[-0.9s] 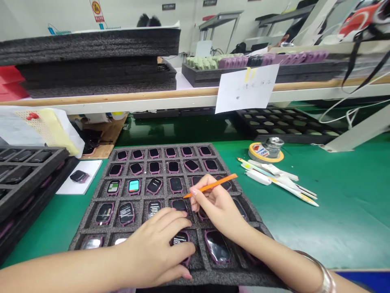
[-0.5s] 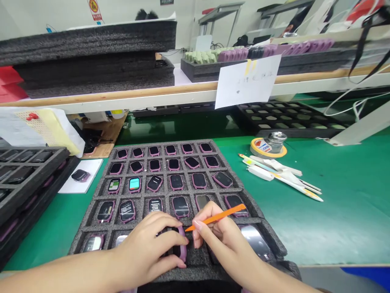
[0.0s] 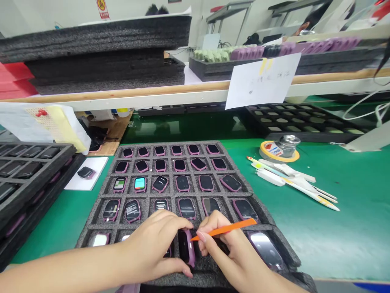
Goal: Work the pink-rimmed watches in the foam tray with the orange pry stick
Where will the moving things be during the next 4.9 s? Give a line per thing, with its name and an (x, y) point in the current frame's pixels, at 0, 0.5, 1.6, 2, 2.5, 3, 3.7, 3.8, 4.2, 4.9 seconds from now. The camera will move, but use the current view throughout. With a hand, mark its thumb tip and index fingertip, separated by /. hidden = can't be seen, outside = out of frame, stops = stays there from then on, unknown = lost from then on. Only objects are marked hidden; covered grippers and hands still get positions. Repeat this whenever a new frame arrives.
orange pry stick: (224, 230) (216, 180) (174, 167) (178, 165) (178, 189) (178, 189) (181, 224) (179, 227) (181, 229) (152, 164)
pink-rimmed watch: (186, 247) (192, 240) stops
pink-rimmed watch: hidden (161, 243) (161, 243) (161, 243) (161, 243) (161, 243) (152, 252) (151, 254) (153, 253) (158, 240)
pink-rimmed watch: (140, 184) (140, 184) (140, 184) (140, 184) (140, 184) (140, 184) (140, 184) (140, 184) (140, 184) (131, 190)
left hand: (197, 285)/(193, 231) (164, 195)/(164, 187) (160, 197)/(156, 175) (167, 230)/(164, 213) (156, 220)/(157, 208) (160, 225)/(158, 206) (156, 269)/(155, 252) (158, 272)/(156, 251) (160, 274)/(150, 240) (138, 198)/(138, 188)
right hand: (201, 230)/(204, 244) (191, 183)/(200, 191) (158, 169)/(164, 174) (161, 166)/(167, 172) (159, 191)/(164, 199) (159, 192)/(164, 200) (162, 230)/(166, 245) (161, 232)/(163, 245) (162, 235)/(163, 248) (134, 168)/(146, 173)

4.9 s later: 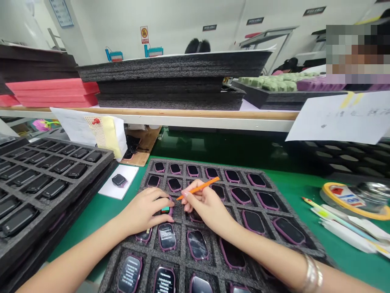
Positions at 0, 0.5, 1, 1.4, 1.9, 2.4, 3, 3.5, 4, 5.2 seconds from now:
orange pry stick: (198, 188) (190, 190) (190, 190) (190, 191) (190, 190) (171, 188) (167, 189) (168, 189) (172, 194) (181, 209)
pink-rimmed watch: (153, 200) (153, 200) (153, 200) (153, 200) (153, 200) (145, 204) stops
left hand: (173, 220)/(173, 208) (173, 221)/(169, 195) (173, 221)/(169, 197) (173, 220)/(170, 196) (165, 215)/(159, 203) (150, 210)/(152, 203) (149, 212)/(146, 194) (149, 210)/(148, 194) (151, 252)/(149, 236) (156, 246)/(157, 234)
right hand: (181, 190)/(186, 194) (175, 191)/(180, 196) (173, 192)/(179, 197) (173, 192)/(179, 197) (174, 192)/(180, 197) (152, 188)/(159, 191) (150, 190)/(156, 195) (151, 192)/(153, 195) (153, 197)/(156, 201) (161, 211)/(166, 213)

